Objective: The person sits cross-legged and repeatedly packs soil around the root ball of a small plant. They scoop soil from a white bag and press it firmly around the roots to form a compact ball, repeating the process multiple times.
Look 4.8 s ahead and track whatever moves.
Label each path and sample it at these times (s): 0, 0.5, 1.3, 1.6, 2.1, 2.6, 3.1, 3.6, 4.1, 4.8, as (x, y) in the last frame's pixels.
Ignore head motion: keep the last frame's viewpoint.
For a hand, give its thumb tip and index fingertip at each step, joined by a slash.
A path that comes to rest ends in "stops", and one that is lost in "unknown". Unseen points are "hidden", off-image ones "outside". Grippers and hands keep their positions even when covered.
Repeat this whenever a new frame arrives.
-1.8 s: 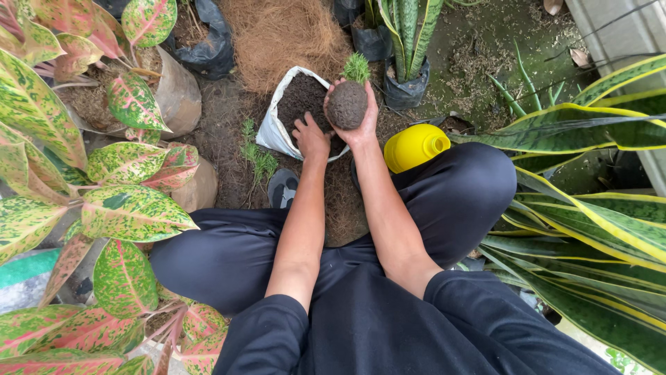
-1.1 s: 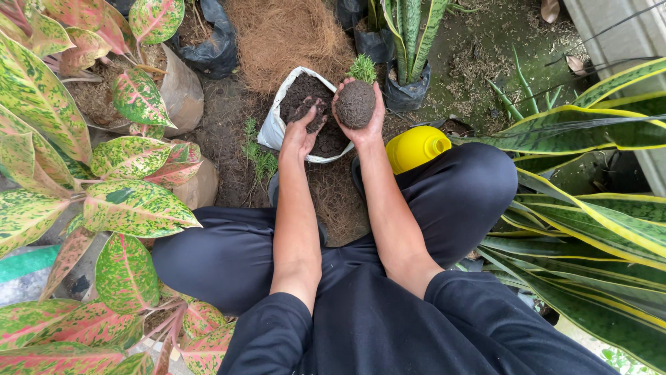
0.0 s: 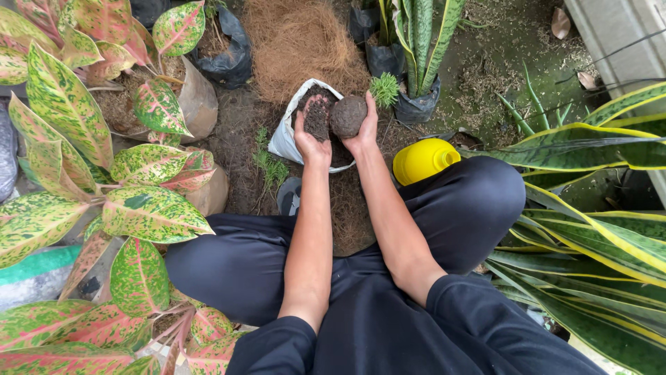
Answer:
left hand: (296, 111)/(312, 96) (332, 104)/(321, 88) (323, 96)/(327, 91) (321, 94)/(329, 79) (327, 99)/(335, 81) (332, 86)/(336, 72) (349, 101)/(349, 83) (329, 95)/(334, 70) (321, 83)/(310, 71) (338, 95)/(346, 90)
right hand: (370, 92)/(349, 97) (353, 87)/(339, 95) (348, 101)/(331, 105) (353, 95)/(334, 97) (356, 90)/(336, 95) (353, 94)/(334, 96) (359, 95)/(338, 92) (359, 96)/(341, 100) (354, 90)/(338, 96) (352, 92)/(336, 95)

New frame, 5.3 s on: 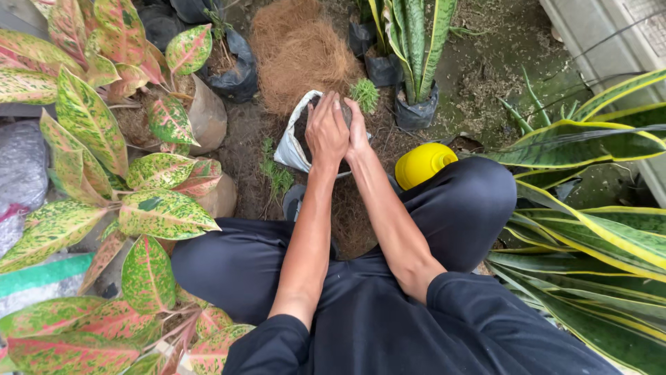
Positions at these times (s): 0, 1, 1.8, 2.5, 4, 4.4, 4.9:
small green plant with soil root ball: (341, 118) (333, 126) (338, 121) (337, 128) (335, 130) (335, 121) (337, 132)
left hand: (336, 106)/(337, 97) (282, 117)/(303, 94) (330, 103)/(339, 101) (346, 117)/(347, 116) (338, 117)/(340, 109) (310, 120)/(321, 99) (342, 123)/(339, 108)
right hand: (348, 103)/(328, 105) (345, 98)/(332, 106) (344, 96)/(335, 100) (343, 102)/(337, 111) (345, 101)/(336, 111) (352, 90)/(327, 99) (347, 107)/(329, 107)

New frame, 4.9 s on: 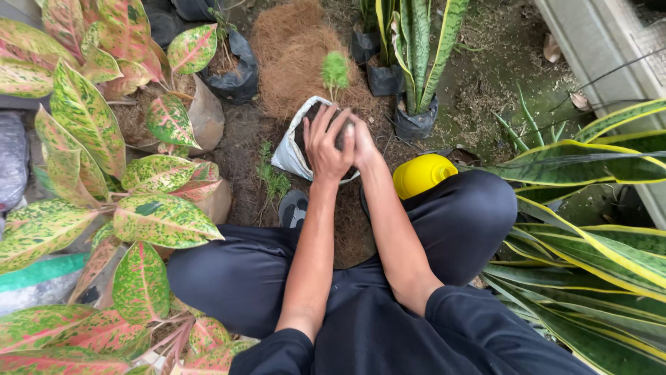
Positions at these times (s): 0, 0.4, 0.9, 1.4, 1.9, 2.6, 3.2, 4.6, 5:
small green plant with soil root ball: (340, 135) (339, 139) (329, 128) (352, 127) (355, 125) (349, 131) (351, 128) (344, 128) (336, 128)
left hand: (349, 128)/(345, 113) (346, 125)/(344, 119) (285, 123)/(318, 105) (325, 126)/(316, 116) (335, 133)/(323, 118) (302, 126)/(315, 127) (312, 123)/(311, 119) (331, 126)/(329, 113) (300, 111)/(314, 95)
right hand: (350, 112)/(332, 110) (346, 115)/(338, 122) (349, 105)/(323, 111) (370, 109)/(344, 106) (374, 106)/(348, 101) (366, 111)/(345, 115) (372, 107)/(349, 110) (355, 108)/(340, 113) (354, 109)/(332, 113)

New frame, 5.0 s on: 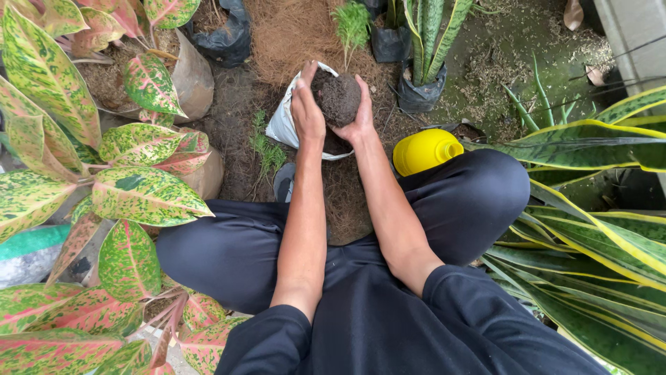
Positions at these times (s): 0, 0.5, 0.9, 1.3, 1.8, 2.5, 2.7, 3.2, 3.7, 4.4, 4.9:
left hand: (299, 79)/(314, 60) (318, 79)/(327, 60) (333, 83)/(339, 68) (330, 70)/(341, 62) (311, 67)/(325, 53) (320, 86)/(330, 72) (320, 90)/(329, 71) (335, 86)/(340, 72) (338, 82)/(342, 69) (333, 85)/(331, 59) (323, 78)/(324, 55)

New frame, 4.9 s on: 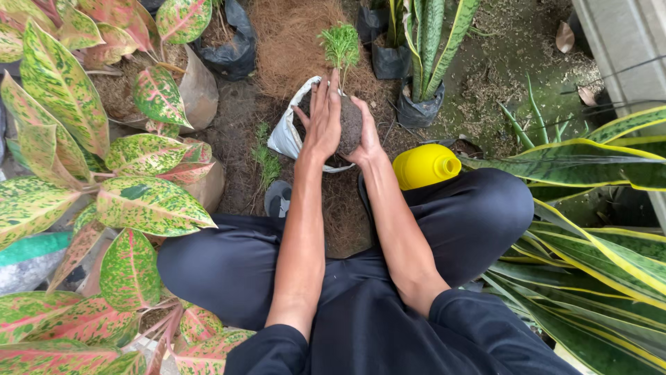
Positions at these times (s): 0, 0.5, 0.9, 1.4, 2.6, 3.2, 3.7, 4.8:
left hand: (332, 96)/(333, 75) (341, 97)/(332, 77) (333, 106)/(344, 86) (331, 114)/(340, 85) (330, 102)/(333, 89) (360, 115)/(354, 92) (352, 114)/(352, 103) (351, 123)/(353, 110)
right hand: (356, 101)/(333, 106) (351, 98)/(331, 107) (362, 97)/(339, 100) (365, 93)/(344, 98) (370, 89)/(333, 98) (362, 96)/(341, 96) (359, 93)/(348, 99) (359, 95)/(340, 99)

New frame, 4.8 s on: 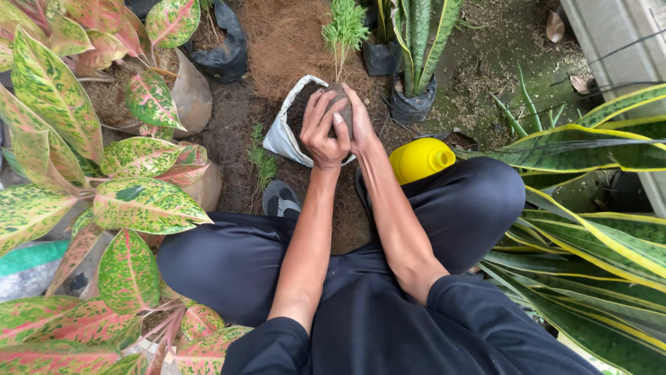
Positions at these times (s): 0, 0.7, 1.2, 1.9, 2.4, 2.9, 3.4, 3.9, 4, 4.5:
left hand: (339, 115)/(341, 102) (311, 96)/(323, 80) (302, 92)/(314, 75) (291, 98)/(319, 86) (290, 105)/(297, 86) (307, 98)/(321, 92) (305, 96)/(321, 88) (301, 95)/(323, 93) (297, 95)/(317, 91) (302, 94)/(324, 91)
right hand: (348, 88)/(330, 93) (364, 77)/(332, 78) (366, 80)/(326, 85) (369, 82)/(339, 89) (375, 84)/(334, 94) (378, 81)/(359, 77) (376, 81)/(354, 74) (375, 84)/(355, 73) (393, 86)/(367, 72) (376, 77)/(357, 69)

